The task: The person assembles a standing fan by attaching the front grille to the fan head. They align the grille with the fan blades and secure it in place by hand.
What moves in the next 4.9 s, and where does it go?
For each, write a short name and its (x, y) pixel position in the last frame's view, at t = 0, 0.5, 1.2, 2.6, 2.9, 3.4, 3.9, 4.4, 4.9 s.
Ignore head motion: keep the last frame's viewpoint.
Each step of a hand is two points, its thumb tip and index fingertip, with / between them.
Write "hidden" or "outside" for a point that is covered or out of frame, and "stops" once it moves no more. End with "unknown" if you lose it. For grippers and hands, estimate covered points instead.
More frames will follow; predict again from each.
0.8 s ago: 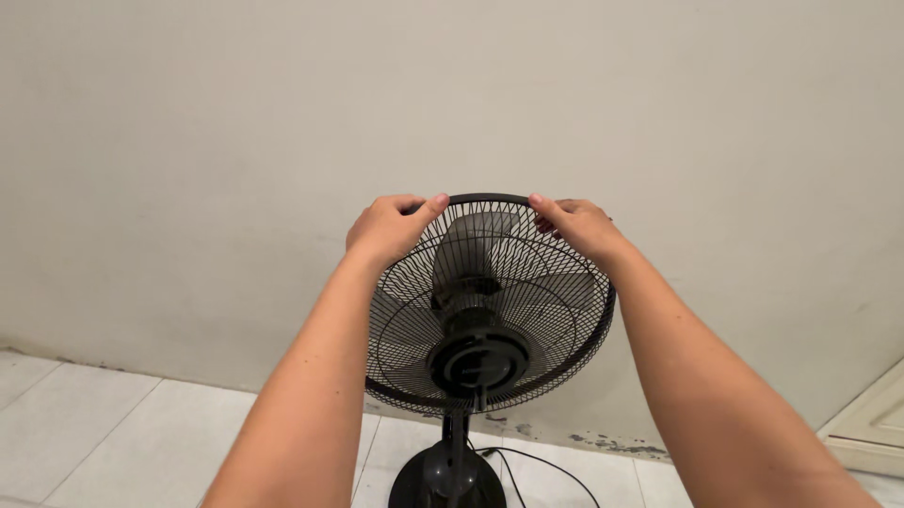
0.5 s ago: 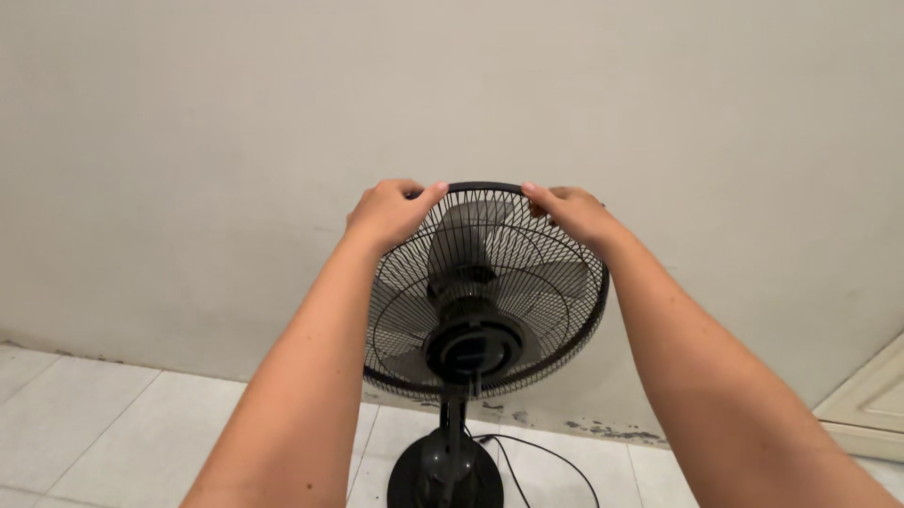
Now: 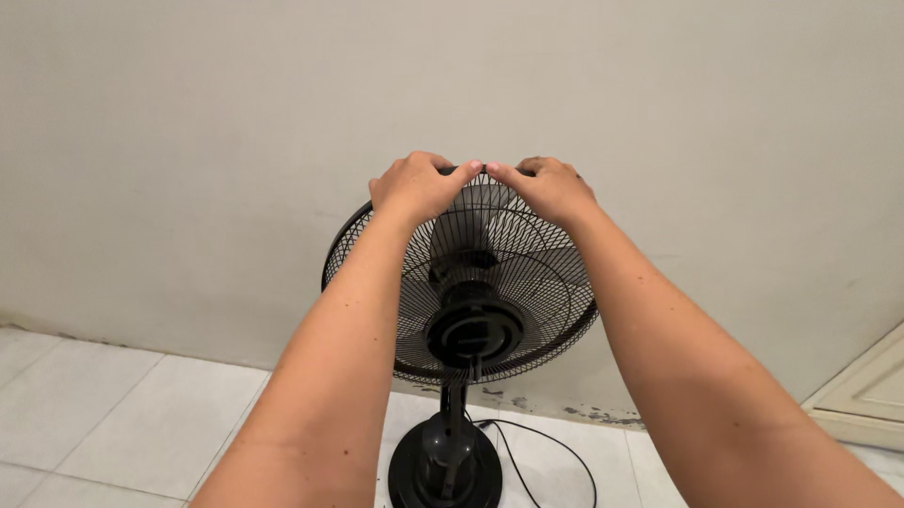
black standing fan with wire grille: (472, 310) (471, 306) (482, 301) (481, 293) stops
black flexible hose: hidden hidden hidden (457, 413) (467, 439) (473, 398) (472, 375) (477, 375) (478, 368)
left hand: (480, 167)/(450, 177) (408, 173)/(395, 193) (320, 278)/(334, 277) (450, 382)/(454, 367) (465, 390)/(474, 379) (469, 407)/(480, 379) (480, 373)/(475, 383) (484, 377)/(474, 380) (489, 370)/(480, 375)
right hand: (489, 168)/(520, 176) (556, 172)/(552, 197) (636, 263)/(614, 261) (461, 380)/(457, 371) (465, 390)/(467, 368) (485, 387)/(472, 388) (490, 368)/(483, 366) (490, 332)/(481, 327) (494, 309)/(484, 299)

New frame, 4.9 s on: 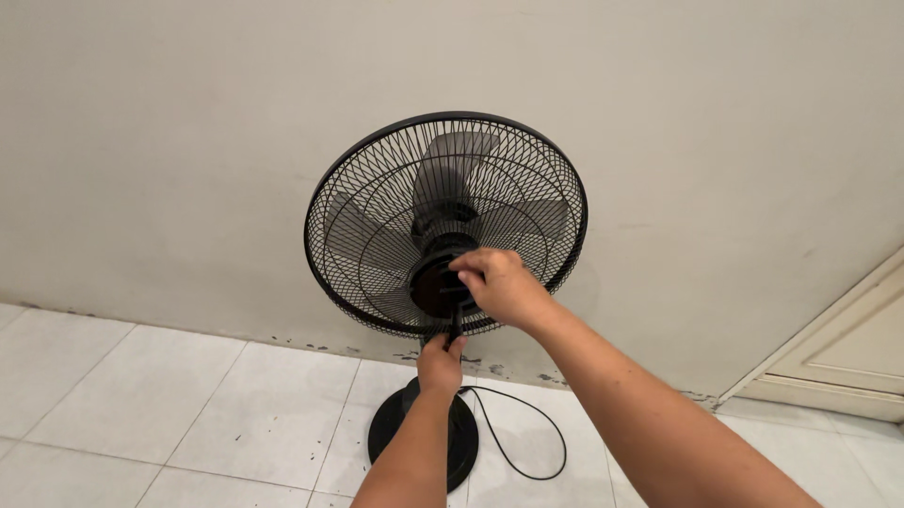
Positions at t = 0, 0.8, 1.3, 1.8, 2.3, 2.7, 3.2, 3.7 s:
black flexible hose: (452, 336) (464, 335) (464, 345) (462, 346) (464, 359) (450, 363) stops
left hand: (463, 338)/(454, 343) (489, 340)/(474, 331) (477, 348)/(463, 349) (473, 346)/(473, 359) (475, 343)/(458, 354) (388, 176)/(340, 132) (319, 206)/(295, 202) (316, 229)/(295, 213)
right hand: (464, 275)/(455, 265) (457, 207)/(468, 127) (461, 191)/(477, 118) (449, 178)/(474, 113) (455, 181)/(480, 116) (510, 156)/(527, 130) (544, 190)/(569, 167) (558, 213)/(582, 195)

